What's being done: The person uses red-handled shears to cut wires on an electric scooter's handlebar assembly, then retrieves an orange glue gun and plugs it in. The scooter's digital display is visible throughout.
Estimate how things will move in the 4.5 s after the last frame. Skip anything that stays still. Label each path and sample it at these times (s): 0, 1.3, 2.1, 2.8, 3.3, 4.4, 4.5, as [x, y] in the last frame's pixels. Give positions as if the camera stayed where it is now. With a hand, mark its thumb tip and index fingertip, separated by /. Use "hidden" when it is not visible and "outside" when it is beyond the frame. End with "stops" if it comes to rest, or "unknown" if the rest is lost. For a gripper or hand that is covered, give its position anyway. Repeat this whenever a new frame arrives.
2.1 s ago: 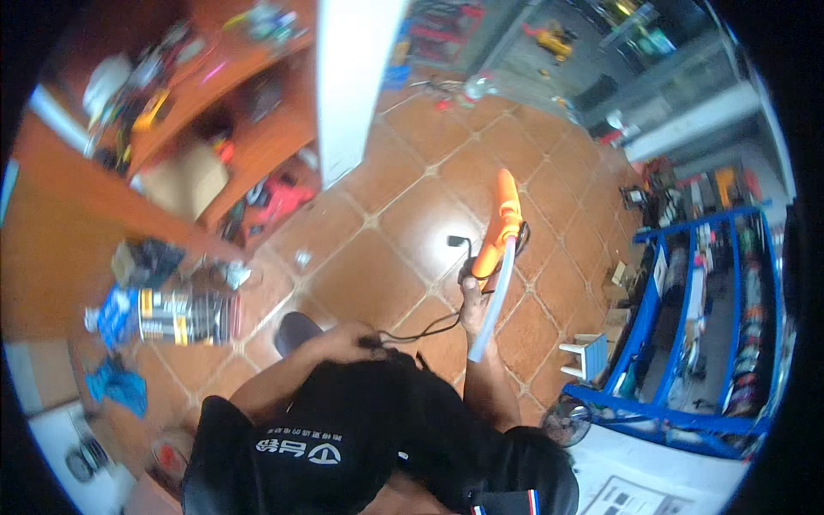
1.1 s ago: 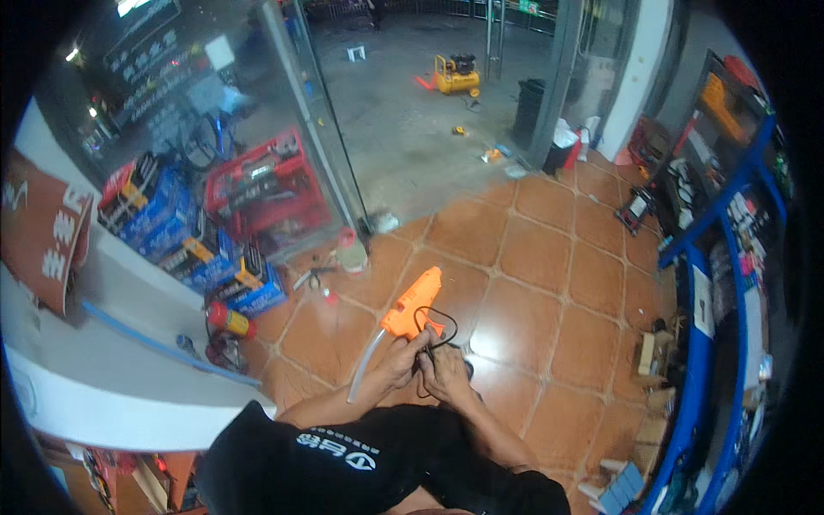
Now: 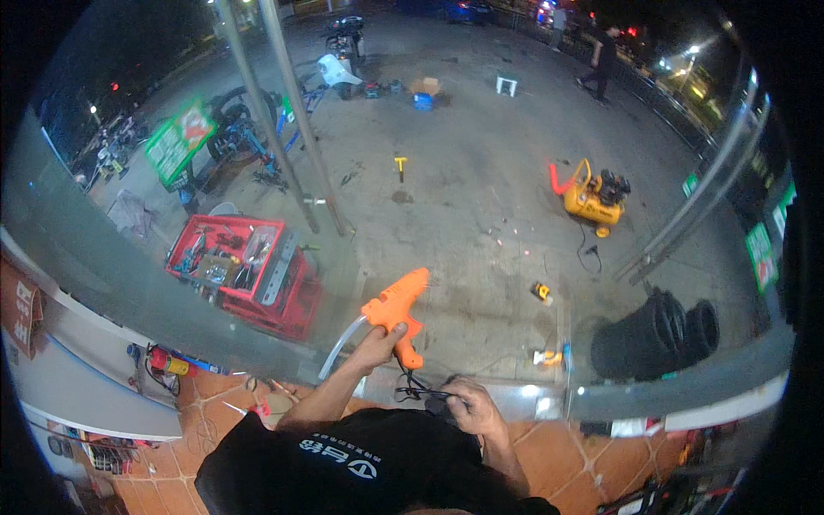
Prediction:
orange glue gun: [397, 304] [539, 158] [579, 223] [577, 224] [581, 209] [529, 178] [519, 185]
black power strip: [592, 250] [592, 250] [592, 250] [570, 236] [584, 244] [534, 210] [535, 217]
black air compressor plug with cord: hidden [603, 187] [584, 248] [588, 273] [583, 281] stops
left hand: [399, 326]/[403, 337] [540, 157]/[539, 164] [577, 229]/[577, 230] [573, 229]/[574, 229] [576, 217]/[578, 217] [530, 189]/[530, 187] [521, 193]/[519, 192]
right hand: [448, 400]/[441, 393] [549, 182]/[547, 184] [584, 255]/[585, 255] [587, 267]/[590, 269] [581, 233]/[584, 238] [536, 207]/[530, 207] [535, 214]/[534, 214]

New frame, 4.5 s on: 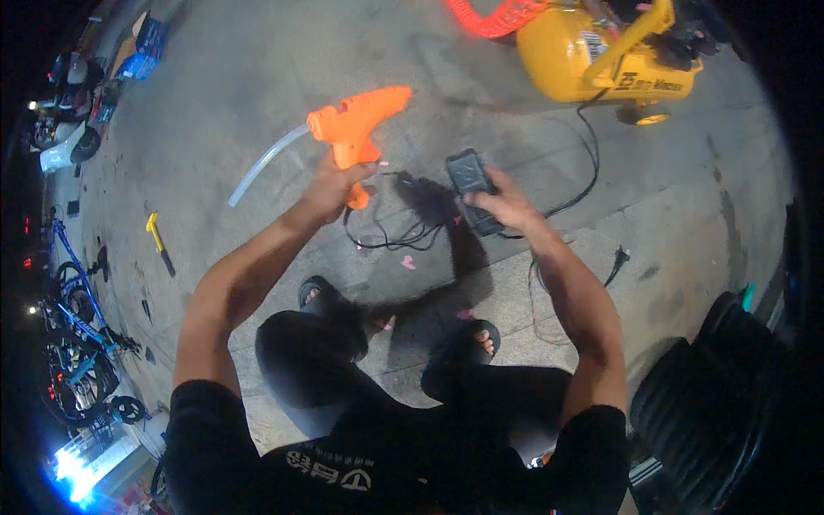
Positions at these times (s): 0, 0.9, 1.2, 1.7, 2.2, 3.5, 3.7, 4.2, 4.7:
orange glue gun: [352, 124] [316, 168] [316, 168] [316, 168] [316, 168] [341, 159] [340, 172] [341, 167] [359, 166]
black power strip: [474, 191] [398, 240] [493, 198] [482, 189] [469, 190] [526, 174] [526, 195] stops
left hand: [374, 161]/[370, 146] [439, 203]/[439, 213] [438, 181]/[432, 179] [457, 188]/[448, 195] [449, 195]/[446, 199] [341, 170]/[333, 152] [342, 175]/[335, 166] [357, 153]/[350, 161] [351, 139]/[355, 153]
right hand: [468, 199]/[465, 178] [418, 252]/[414, 225] [500, 188]/[486, 187] [492, 180]/[482, 166] [469, 194]/[475, 171] [514, 173]/[523, 158] [424, 178]/[429, 159] [352, 204]/[367, 177] [365, 203]/[377, 183]

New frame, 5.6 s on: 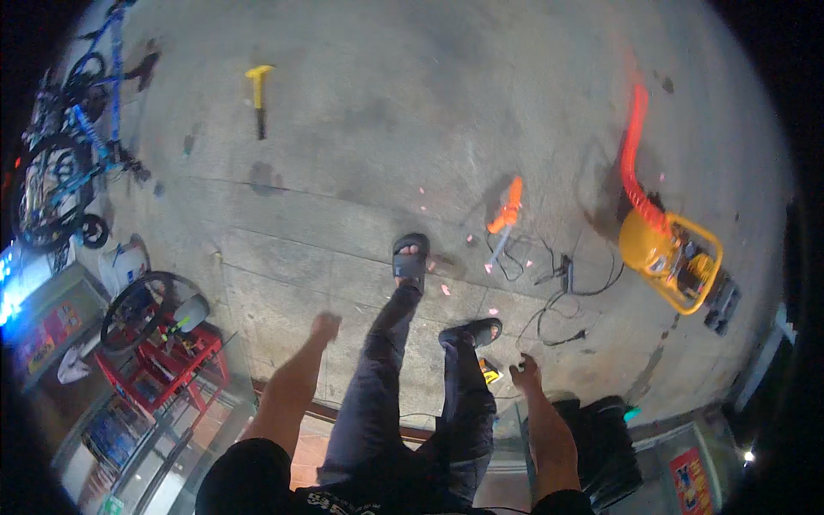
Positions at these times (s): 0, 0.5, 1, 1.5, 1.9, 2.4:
left hand: [343, 322]/[341, 318] [297, 288]/[299, 282] [306, 231]/[308, 233] [398, 273]/[394, 272] [450, 342]/[445, 340] [391, 368]/[388, 370]
right hand: [512, 369]/[525, 355] [512, 388]/[517, 374] [467, 420]/[466, 415] [500, 419]/[504, 416] [512, 406]/[512, 404] [521, 348]/[522, 346]

